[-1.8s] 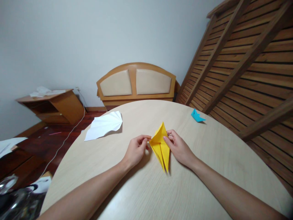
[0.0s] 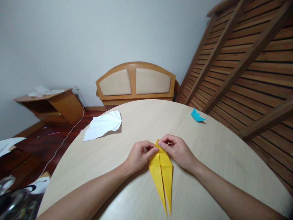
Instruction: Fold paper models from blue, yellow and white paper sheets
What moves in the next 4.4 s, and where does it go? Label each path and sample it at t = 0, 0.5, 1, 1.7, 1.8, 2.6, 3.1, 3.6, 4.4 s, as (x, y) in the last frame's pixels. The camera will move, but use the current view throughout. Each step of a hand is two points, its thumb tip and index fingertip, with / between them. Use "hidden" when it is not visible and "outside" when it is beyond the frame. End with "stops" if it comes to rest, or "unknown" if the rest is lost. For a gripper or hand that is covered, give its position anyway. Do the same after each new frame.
yellow folded paper: (161, 169) (162, 174) (163, 177) (162, 167) (162, 167) (161, 169) (158, 162) (157, 161) (150, 149)
left hand: (158, 148)/(158, 151) (160, 150)/(159, 154) (164, 152)/(161, 159) (158, 146)/(157, 151) (159, 146)/(157, 151) (158, 147)/(156, 152) (155, 142)/(154, 146) (152, 140)/(150, 145) (144, 138)/(141, 143)
right hand: (157, 143)/(157, 146) (156, 144)/(157, 146) (158, 141)/(160, 147) (156, 143)/(157, 146) (157, 144)/(157, 147) (155, 143)/(154, 145) (154, 144)/(155, 147) (153, 147)/(155, 148) (148, 172)/(145, 151)

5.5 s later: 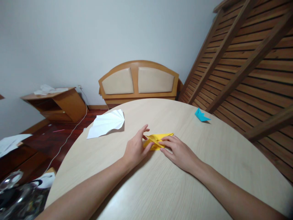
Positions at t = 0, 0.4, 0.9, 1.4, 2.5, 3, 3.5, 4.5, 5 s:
yellow folded paper: (157, 141) (158, 151) (158, 150) (158, 150) (158, 148) (158, 143) (157, 144) stops
left hand: (151, 142)/(148, 126) (152, 144)/(154, 145) (153, 146)/(153, 145) (150, 148)/(155, 149) (156, 171)/(161, 148) (159, 162)/(161, 147) (156, 160)/(153, 145) (156, 158)/(161, 150) (154, 153)/(156, 153)
right hand: (162, 148)/(157, 144) (165, 146)/(161, 147) (163, 146)/(162, 146) (167, 149)/(160, 149) (165, 163)/(157, 146) (163, 164)/(158, 142) (162, 162)/(157, 143) (163, 161)/(157, 142) (167, 150)/(160, 144)

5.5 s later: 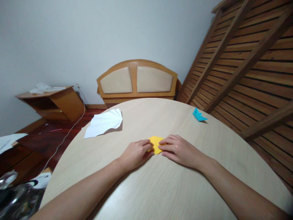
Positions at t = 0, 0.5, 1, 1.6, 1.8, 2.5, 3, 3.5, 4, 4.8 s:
yellow folded paper: (156, 145) (156, 144) (156, 144) (156, 141) (155, 141) (157, 139) (158, 140) (158, 141) stops
left hand: (154, 153)/(154, 151) (155, 151)/(153, 151) (151, 149)/(157, 147) (154, 157)/(156, 143) (154, 156)/(152, 141) (160, 164)/(160, 146) (160, 163)/(160, 146) (157, 152)/(157, 146) (158, 152)/(155, 148) (167, 162)/(157, 149)
right hand: (162, 152)/(158, 149) (159, 149)/(159, 151) (160, 144)/(155, 144) (154, 162)/(156, 143) (154, 162)/(157, 143) (172, 148)/(178, 139) (166, 154)/(171, 141) (171, 157)/(174, 162) (165, 155)/(160, 158) (167, 155)/(164, 156)

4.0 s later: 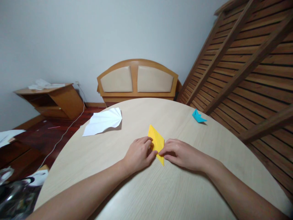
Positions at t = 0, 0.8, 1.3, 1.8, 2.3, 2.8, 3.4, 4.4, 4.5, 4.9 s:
yellow folded paper: (157, 142) (157, 142) (157, 143) (157, 143) (157, 143) (157, 146) (160, 147) (157, 136) (157, 136) (157, 139)
left hand: (157, 152)/(154, 148) (166, 162)/(156, 149) (155, 152)/(154, 147) (160, 157)/(155, 148) (163, 159)/(156, 149) (156, 156)/(157, 148) (158, 164)/(160, 155) (151, 153)/(157, 145) (153, 154)/(158, 144) (156, 158)/(157, 144)
right hand: (164, 156)/(159, 158) (166, 155)/(162, 157) (165, 155)/(160, 156) (165, 156)/(159, 160) (165, 157)/(159, 160) (166, 150)/(159, 150) (165, 152)/(161, 154) (157, 156)/(152, 141) (156, 160)/(152, 140) (160, 155)/(157, 136)

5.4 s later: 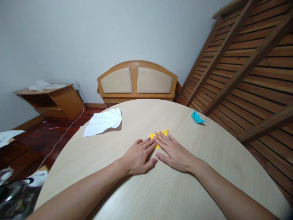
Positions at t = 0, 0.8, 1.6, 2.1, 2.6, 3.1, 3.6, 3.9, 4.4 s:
yellow folded paper: (157, 137) (156, 143) (156, 143) (156, 147) (162, 149) (158, 145) (155, 144) stops
left hand: (157, 160)/(159, 143) (152, 151)/(155, 147) (152, 149)/(152, 145) (150, 143)/(151, 139) (157, 160)/(163, 152) (155, 156)/(160, 148) (153, 151)/(154, 148) (152, 148)/(152, 148) (149, 144)/(154, 142)
right hand: (157, 155)/(153, 137) (158, 154)/(152, 140) (163, 145)/(154, 143) (160, 143)/(162, 150) (161, 142)/(168, 153) (161, 146)/(157, 143) (158, 150)/(157, 151) (159, 145)/(159, 149) (159, 143)/(160, 147)

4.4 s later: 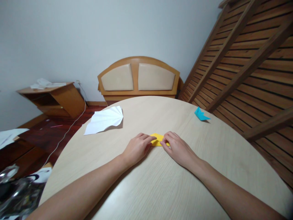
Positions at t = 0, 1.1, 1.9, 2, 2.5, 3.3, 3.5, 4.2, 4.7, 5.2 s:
yellow folded paper: (157, 140) (156, 136) (160, 146) (161, 148) (155, 151) (158, 145) (158, 145) (160, 144) (158, 135) (161, 134)
left hand: (151, 143)/(156, 141) (156, 158)/(159, 142) (155, 153)/(155, 153) (155, 150)/(154, 152) (152, 148)/(157, 148) (156, 151)/(157, 149) (156, 151)/(157, 149) (158, 156)/(160, 156) (154, 151)/(158, 144) (157, 154)/(162, 143)
right hand: (162, 141)/(163, 145) (155, 156)/(154, 139) (170, 145)/(161, 144) (170, 146)/(161, 147) (167, 154)/(158, 155) (162, 147)/(160, 149) (162, 145)/(161, 147) (163, 141)/(166, 143) (156, 159)/(154, 141) (156, 154)/(155, 136)

